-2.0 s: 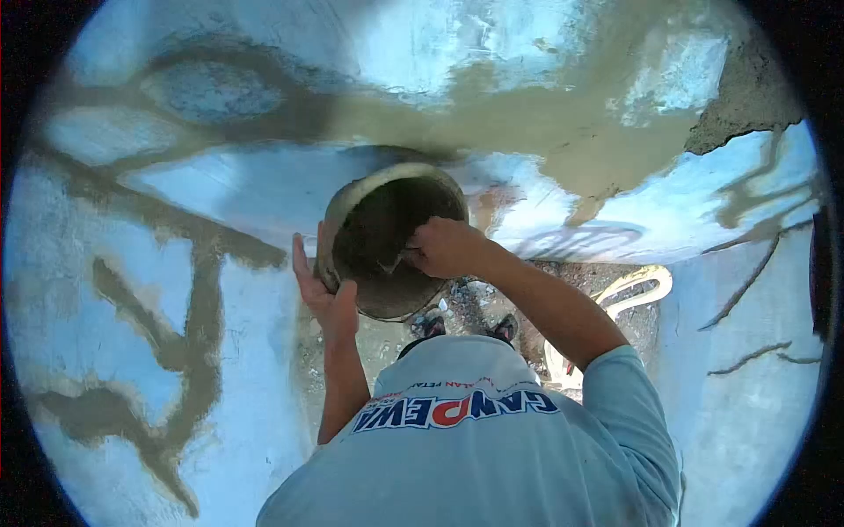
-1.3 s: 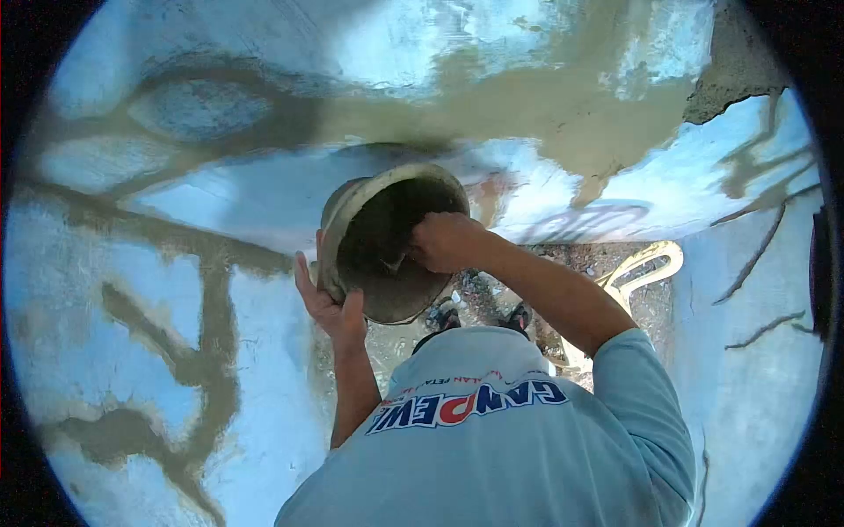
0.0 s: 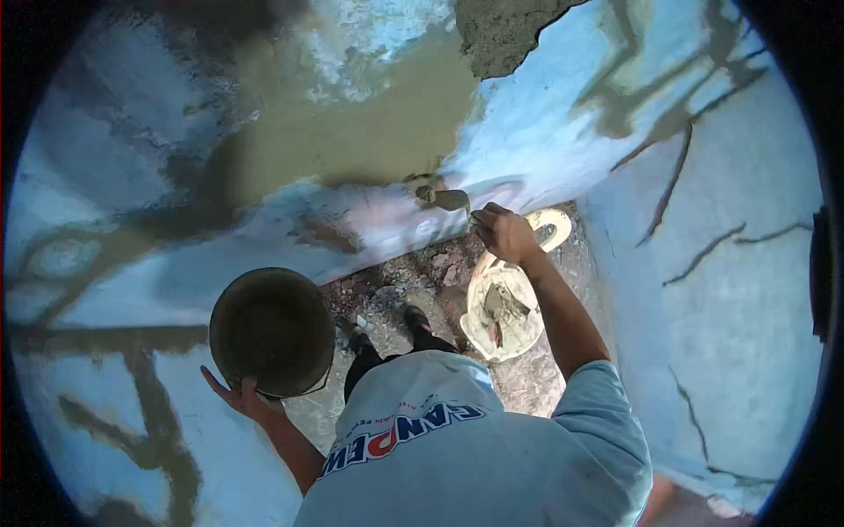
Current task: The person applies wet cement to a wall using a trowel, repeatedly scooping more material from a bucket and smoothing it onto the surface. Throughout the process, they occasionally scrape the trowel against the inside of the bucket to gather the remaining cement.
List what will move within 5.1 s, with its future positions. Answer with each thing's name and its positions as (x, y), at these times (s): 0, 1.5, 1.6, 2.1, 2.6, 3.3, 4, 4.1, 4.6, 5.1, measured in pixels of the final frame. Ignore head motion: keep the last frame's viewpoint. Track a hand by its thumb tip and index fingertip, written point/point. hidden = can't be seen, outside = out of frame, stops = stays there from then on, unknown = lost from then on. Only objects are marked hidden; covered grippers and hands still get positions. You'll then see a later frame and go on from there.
cement-coated bucket: (272, 332) (318, 358) (317, 363) (322, 364) stops
pointed metal trowel: (459, 203) (468, 169) (472, 169) (455, 171) (463, 181) (454, 185) (461, 168) (469, 171) (463, 174) (456, 169)
left hand: (251, 378)/(204, 366) (310, 405)/(258, 400) (311, 413)/(260, 409) (313, 412)/(264, 407) (313, 410)/(269, 406) stops
right hand: (477, 232)/(476, 216) (486, 188)/(490, 185) (487, 194)/(489, 191) (472, 190)/(475, 188) (480, 203)/(484, 196) (472, 206)/(477, 202) (478, 192)/(479, 187) (482, 195)/(483, 191) (479, 191)/(484, 189) (472, 191)/(477, 187)

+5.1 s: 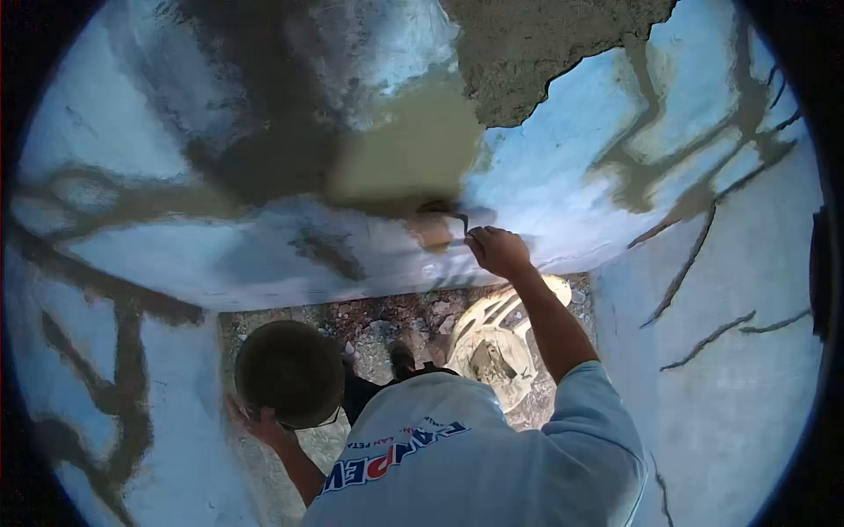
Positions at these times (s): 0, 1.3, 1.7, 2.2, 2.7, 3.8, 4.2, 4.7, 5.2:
cement-coated bucket: (290, 374) (286, 360) (262, 342) (218, 373) (205, 382) (230, 361) (254, 345) (289, 335) (289, 335)
pointed metal trowel: (459, 216) (503, 211) (423, 302) (259, 352) (230, 377) (365, 341) (452, 249) (458, 212) (474, 230)
left hand: (268, 409)/(230, 392) (262, 394)/(221, 372) (233, 372)/(197, 339) (193, 397)/(155, 348) (187, 409)/(140, 361) (199, 383)/(169, 357) (225, 377)/(187, 358) (260, 376)/(216, 354) (262, 372)/(219, 349)
right hand: (469, 241)/(476, 238) (514, 235)/(518, 235) (434, 344)/(431, 326) (282, 366)/(281, 352) (252, 400)/(253, 390) (382, 385)/(398, 363) (461, 281)/(467, 268) (471, 237)/(475, 231) (486, 257)/(493, 252)

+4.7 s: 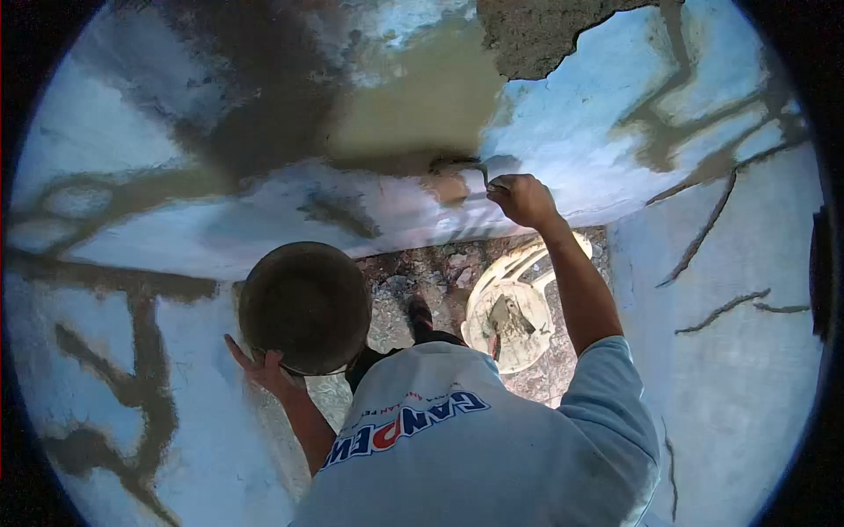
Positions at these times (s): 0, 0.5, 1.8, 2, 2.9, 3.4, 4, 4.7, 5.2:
cement-coated bucket: (305, 307) (304, 306) (314, 323) (316, 318) (316, 316) (310, 326) (316, 320) (319, 320) (322, 316)
pointed metal trowel: (476, 167) (494, 186) (486, 171) (474, 160) (479, 166) (503, 168) (501, 169) (507, 172) (475, 172)
left hand: (279, 353)/(232, 335) (280, 348)/(234, 329) (293, 356)/(249, 342) (292, 351)/(249, 337) (293, 353)/(248, 337) (289, 362)/(247, 350) (293, 358)/(247, 342) (293, 358)/(249, 339) (295, 352)/(255, 335)
right hand: (491, 194)/(495, 187) (507, 215)/(514, 209) (503, 200)/(503, 196) (493, 184)/(496, 182) (492, 190)/(496, 186) (513, 196)/(516, 191) (508, 199)/(513, 192) (513, 199)/(517, 194) (489, 196)/(498, 190)

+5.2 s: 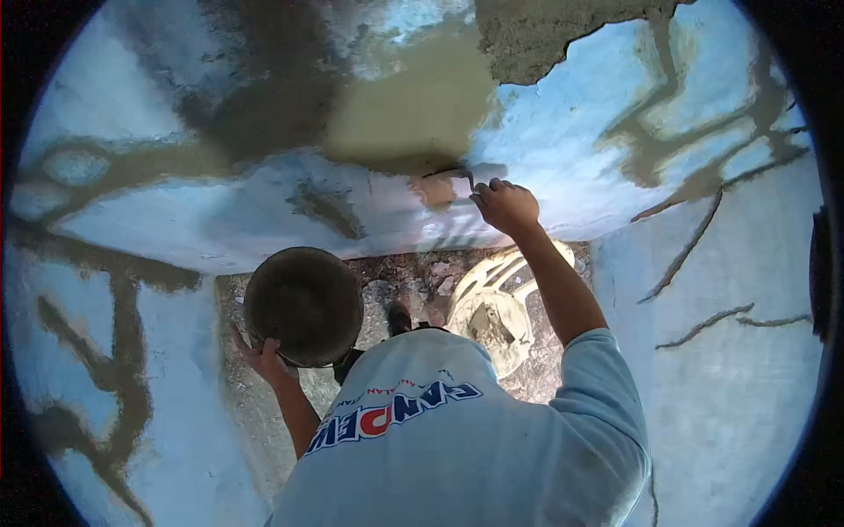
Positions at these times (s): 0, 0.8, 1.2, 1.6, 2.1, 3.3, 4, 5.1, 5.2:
cement-coated bucket: (303, 307) (299, 309) (307, 295) (308, 299) (278, 289) (187, 324) (184, 318) (172, 341) (175, 337)
pointed metal trowel: (463, 174) (500, 165) (476, 135) (535, 128) (376, 260) (187, 284) (195, 302) (268, 295) (280, 304)
left hand: (274, 341)/(235, 321) (274, 342)/(234, 323) (279, 325)/(238, 301) (277, 328)/(236, 305) (248, 323)/(195, 299) (160, 305)/(114, 259) (160, 321)/(108, 277) (152, 337)/(105, 295) (150, 331)/(105, 287)
right hand: (476, 197)/(484, 193) (512, 189)/(517, 182) (488, 165)/(500, 158) (546, 161)/(550, 156) (416, 287)/(412, 262) (225, 289)/(203, 257) (226, 319)/(211, 296) (300, 335)/(295, 315) (319, 336)/(314, 308)

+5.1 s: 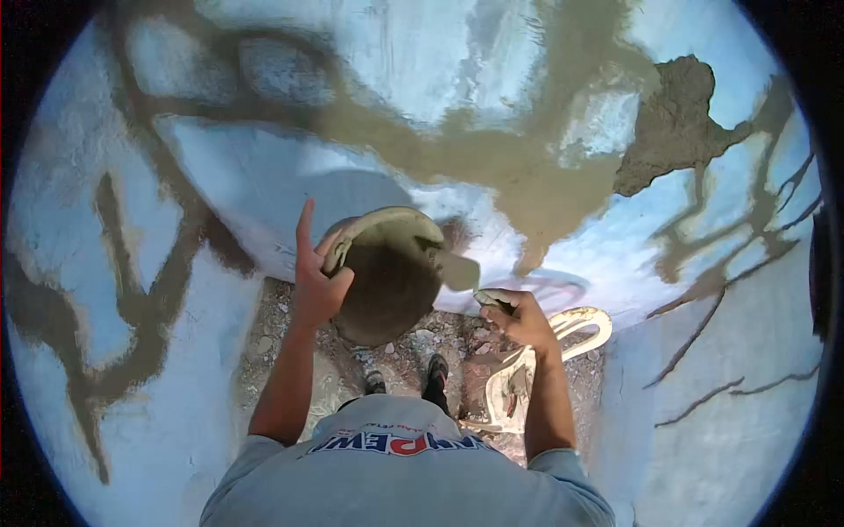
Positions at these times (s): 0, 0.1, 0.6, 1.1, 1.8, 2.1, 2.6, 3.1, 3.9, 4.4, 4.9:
cement-coated bucket: (381, 277) (383, 275) (396, 292) (395, 300) (400, 278) (401, 279) (389, 280) (402, 272) (435, 287) (447, 293) (461, 300)
pointed metal trowel: (464, 277) (461, 289) (464, 270) (449, 244) (433, 257) (397, 276) (390, 291) (365, 276) (437, 274) (440, 286) (444, 283)
left hand: (343, 267)/(310, 200) (340, 261)/(318, 193) (361, 263)/(356, 190) (381, 275)/(397, 203) (363, 271)/(333, 207) (367, 276)/(336, 213) (337, 294)/(288, 232) (353, 293)/(301, 237) (383, 293)/(356, 229) (394, 291)/(373, 227) (410, 297)/(397, 227)
right hand: (487, 311)/(480, 298) (493, 318)/(489, 299) (500, 290)/(493, 270) (495, 256)/(481, 238) (467, 279)/(452, 258) (425, 283)/(428, 278) (407, 302)/(408, 298) (394, 297)/(390, 281) (456, 310)/(455, 305) (462, 314)/(461, 309) (465, 314)/(461, 287)

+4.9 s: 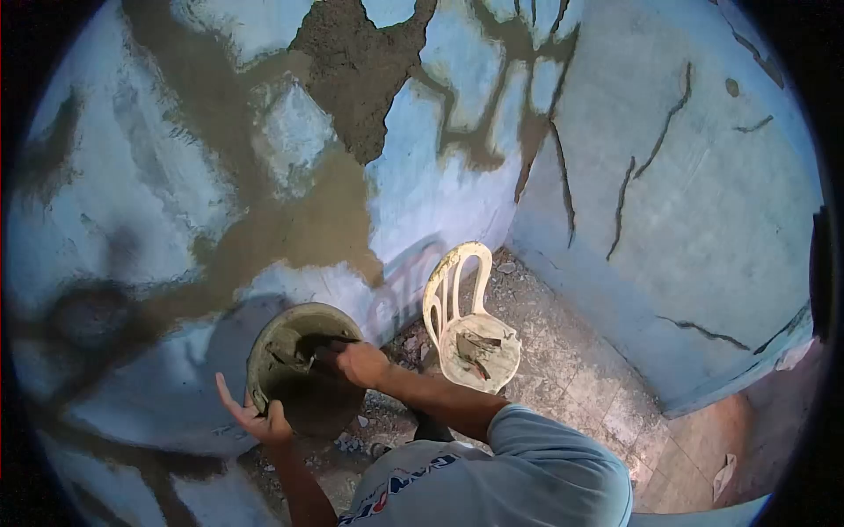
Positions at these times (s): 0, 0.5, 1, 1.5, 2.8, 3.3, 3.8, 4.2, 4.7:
cement-coated bucket: (306, 372) (305, 368) (296, 373) (284, 376) (272, 382) (269, 385) stops
pointed metal trowel: (306, 361) (306, 368) (318, 379) (305, 377) (281, 370) (272, 374) (269, 374) (283, 388) (287, 376)
left hand: (273, 404)/(219, 369) (272, 399)/(219, 369) (266, 398)/(215, 371) (258, 402)/(209, 381) (246, 412)/(193, 390) (240, 411)/(188, 390) (239, 411)/(187, 389) (242, 414)/(193, 391) (247, 415)/(198, 393)
right hand: (342, 366)/(321, 351) (345, 367)/(325, 358) (344, 373)/(346, 370) (336, 367)/(335, 363) (312, 359)/(288, 359) (297, 368)/(292, 363) (295, 363)/(299, 361) (305, 377)/(310, 375) (299, 363)/(303, 362)

